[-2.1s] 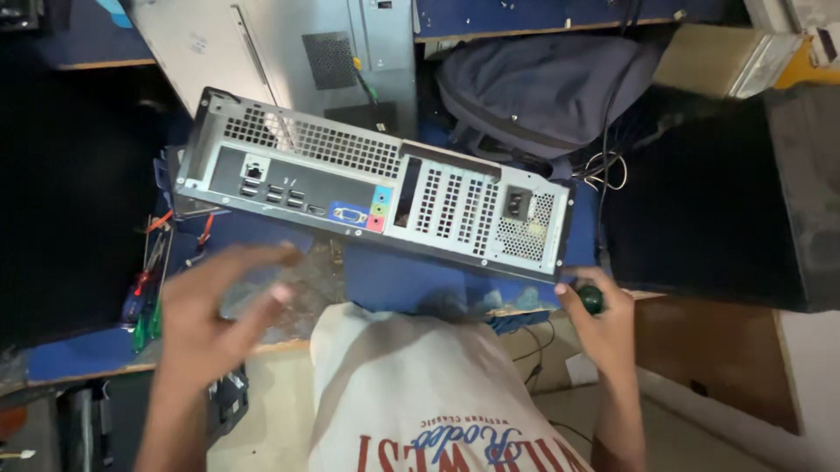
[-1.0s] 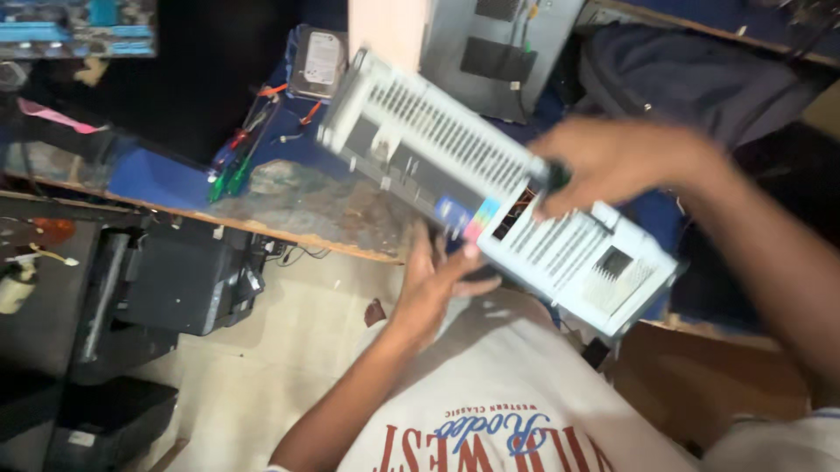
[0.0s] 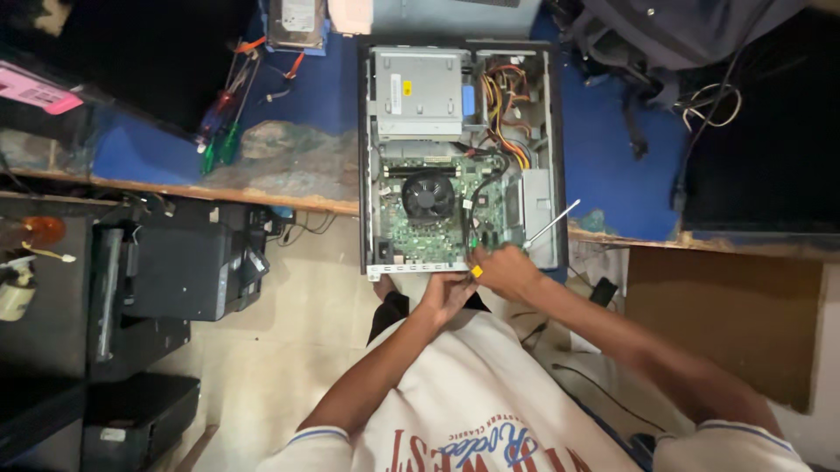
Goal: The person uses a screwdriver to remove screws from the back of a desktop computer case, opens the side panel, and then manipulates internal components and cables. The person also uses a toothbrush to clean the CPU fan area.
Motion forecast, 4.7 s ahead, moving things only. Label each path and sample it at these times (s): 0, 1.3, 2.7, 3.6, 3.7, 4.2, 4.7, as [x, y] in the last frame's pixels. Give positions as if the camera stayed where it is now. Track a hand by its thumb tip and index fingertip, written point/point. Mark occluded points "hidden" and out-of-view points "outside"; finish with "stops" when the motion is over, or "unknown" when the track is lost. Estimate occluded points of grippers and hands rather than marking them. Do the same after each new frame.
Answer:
open desktop computer case: [462, 160] [438, 151] [449, 194] [467, 226] [470, 221] [454, 219] [405, 165]
left hand: [468, 269]/[472, 254] [365, 176]/[339, 125] [352, 73]/[350, 70] [398, 65]/[398, 63] [399, 118]/[397, 107] [359, 203]/[347, 176] [305, 163]/[295, 149]
right hand: [485, 273]/[473, 258] [487, 259]/[504, 271] [515, 266]/[529, 268] [552, 274]/[559, 281] [557, 262]/[566, 267] [556, 226]/[568, 219] [507, 142]/[516, 136]

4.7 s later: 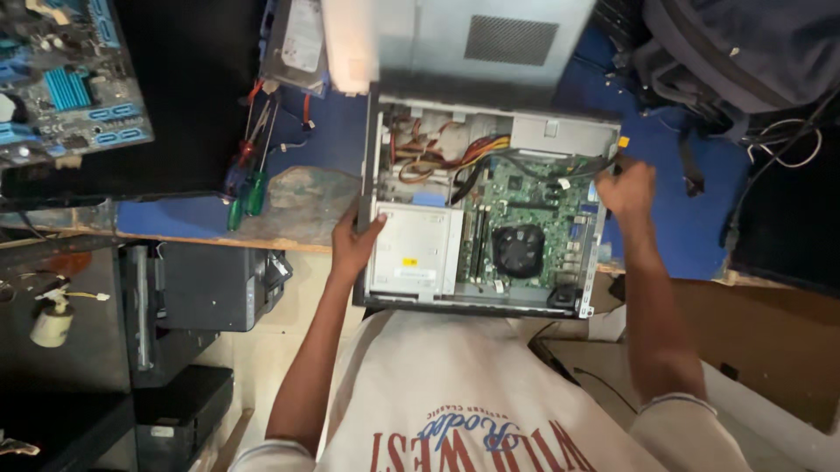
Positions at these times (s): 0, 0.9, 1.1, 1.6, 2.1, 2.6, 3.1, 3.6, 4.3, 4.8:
open desktop computer case: [488, 203] [484, 160] [483, 162] [472, 165] [468, 159] [470, 158] [479, 155] stops
long green-handled screwdriver: hidden [571, 357] [542, 374] [711, 199] [676, 220] [636, 243] [590, 270] [519, 356] [583, 394] [584, 399]
small silver screw: hidden hidden hidden hidden hidden hidden hidden [493, 315] [451, 348] [448, 356]
left hand: [386, 213]/[371, 194] [392, 160]/[379, 147] [389, 161]/[375, 148] [383, 160]/[352, 143] [374, 164]/[346, 148] [374, 159]/[341, 145] [482, 230]/[485, 211] [486, 325]/[490, 323] [446, 362]/[442, 352] [450, 358]/[444, 351]
right hand: [597, 168]/[605, 158] [589, 296]/[584, 301] [550, 326]/[544, 323] [707, 135]/[698, 125] outside outside [564, 239]/[557, 236] [497, 310]/[494, 308] [675, 452]/[704, 468] [673, 450]/[702, 463]

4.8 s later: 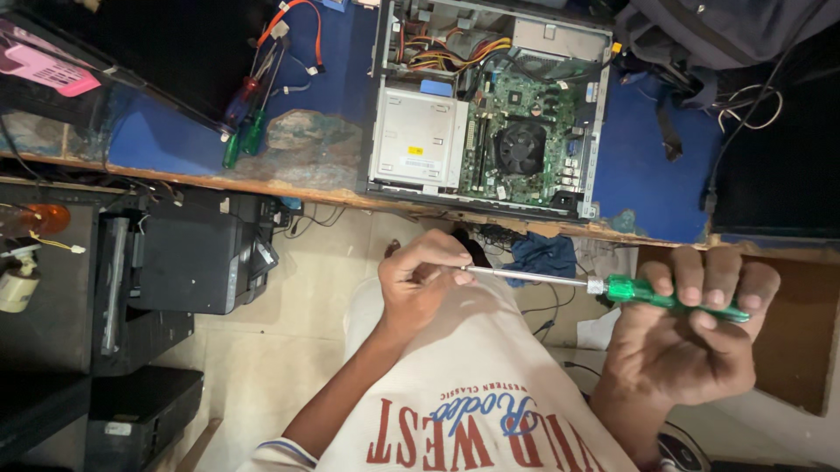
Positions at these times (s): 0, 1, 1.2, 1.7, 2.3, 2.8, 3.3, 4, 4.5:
open desktop computer case: [488, 111] [488, 111] [488, 111] [453, 124] [448, 120] [450, 116] [448, 116] [456, 104] [468, 91]
long green-handled screwdriver: [606, 286] [585, 248] [612, 228] [730, 185] [690, 173] [696, 177] [692, 177] [689, 170] [656, 110]
small silver screw: [465, 267] [486, 260] [516, 233] [650, 163] [623, 154] [629, 154] [627, 155] [623, 151] [587, 95]
left hand: [466, 272]/[461, 260] [510, 263]/[507, 247] [541, 237]/[541, 220] [583, 137]/[564, 133] [555, 150]/[552, 138] [561, 140]/[560, 132] [555, 144]/[549, 116] [564, 145]/[568, 139] [559, 144]/[569, 136]
right hand: [701, 317]/[731, 322] [630, 241]/[662, 213] [663, 222]/[691, 199] [772, 186]/[794, 183] [726, 178]/[745, 172] [730, 182]/[749, 179] [729, 183]/[747, 180] [723, 175]/[745, 172] [682, 108]/[716, 105]

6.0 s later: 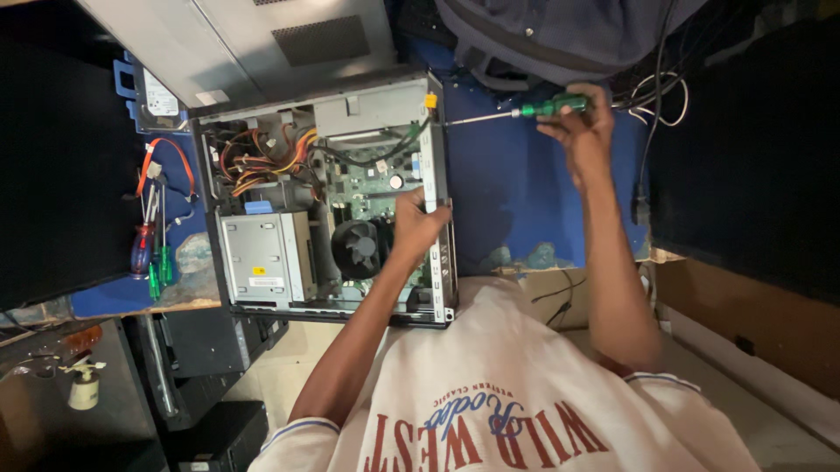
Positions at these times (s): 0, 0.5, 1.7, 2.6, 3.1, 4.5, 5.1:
open desktop computer case: [328, 199] [336, 203] [339, 207] [345, 204] [339, 216] [335, 204] [328, 205]
long green-handled screwdriver: [518, 113] [519, 124] [514, 130] [517, 128] [518, 126] [508, 134] [506, 134]
small silver screw: [445, 125] [459, 136] hidden hidden hidden hidden hidden
left hand: [446, 212]/[453, 206] [464, 211]/[469, 205] [468, 205]/[471, 197] [470, 203]/[470, 197] [466, 200]/[469, 196] [463, 202]/[461, 187] [459, 203]/[461, 185]
right hand: [559, 99]/[567, 79] [552, 105]/[558, 90] [557, 96]/[547, 88] [544, 100]/[544, 113] [539, 96]/[537, 105] [539, 111]/[535, 106] [536, 102]/[535, 107]

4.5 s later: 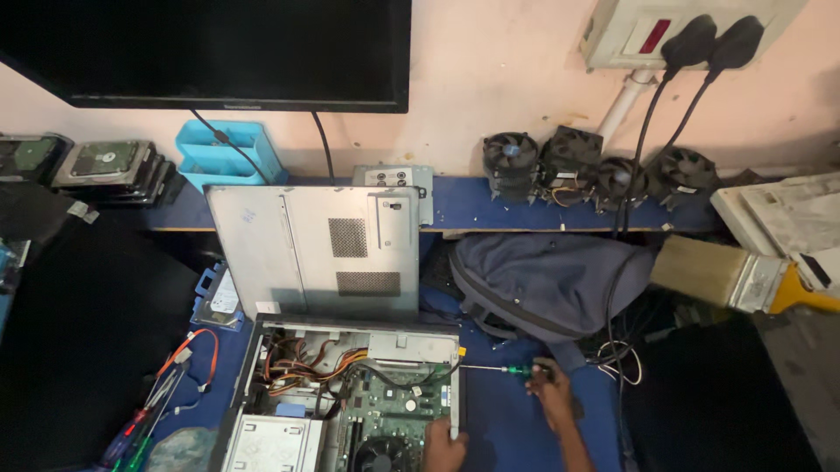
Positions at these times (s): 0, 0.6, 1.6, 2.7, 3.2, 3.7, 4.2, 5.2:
open desktop computer case: [348, 413] [343, 413] [337, 416] [332, 430] [332, 432] [333, 433] [330, 438] [329, 440]
left hand: [467, 428]/[466, 412] [464, 428]/[467, 410] [462, 432]/[460, 417] [456, 440]/[463, 428] [458, 441]/[460, 435] [459, 439]/[461, 433] [460, 442]/[460, 438] [459, 446]/[462, 441]
right hand: [531, 354]/[527, 350] [528, 347]/[527, 351] [528, 349]/[526, 358] [527, 356]/[525, 367] [528, 360]/[523, 368] [524, 357]/[524, 361] [524, 362]/[524, 356] [534, 352]/[530, 365]

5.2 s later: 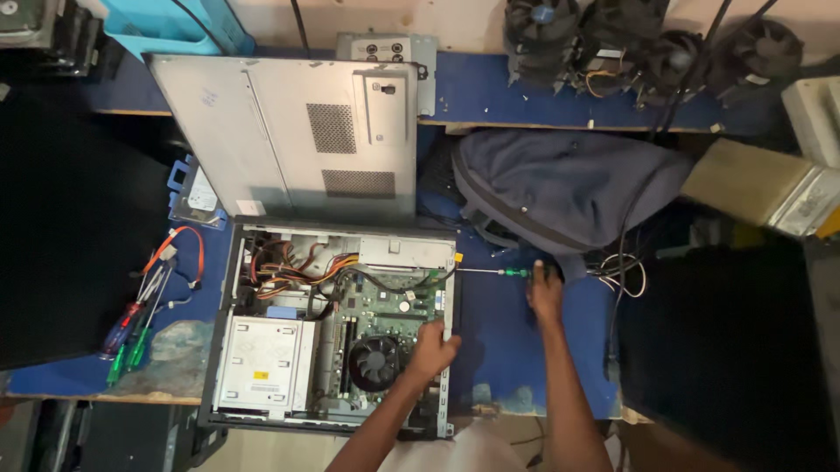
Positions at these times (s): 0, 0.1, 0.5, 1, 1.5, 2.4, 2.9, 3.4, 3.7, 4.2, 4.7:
long green-handled screwdriver: [504, 271] [505, 270] [506, 271] [506, 275] [506, 274] [504, 275] [504, 277] [505, 279] [504, 277] [525, 291] [587, 345]
small silver screw: hidden hidden hidden hidden hidden hidden hidden hidden hidden [464, 243] [456, 318]
left hand: [457, 334]/[460, 330] [457, 335]/[463, 328] [457, 338]/[463, 329] [458, 341]/[461, 336] [455, 343]/[459, 340] [459, 339]/[454, 335] [501, 165]/[493, 158] [526, 107]/[507, 97] [520, 102]/[511, 91] [456, 252]/[459, 243] [457, 324]/[455, 310]
right hand: [538, 252]/[532, 264] [542, 255]/[534, 253] [542, 258]/[544, 264] [544, 267]/[555, 268] [541, 271]/[555, 265] [538, 256]/[548, 263] [536, 266]/[546, 273] [537, 268]/[548, 273] [534, 268]/[547, 274] [560, 289]/[574, 284] [687, 375]/[686, 363]

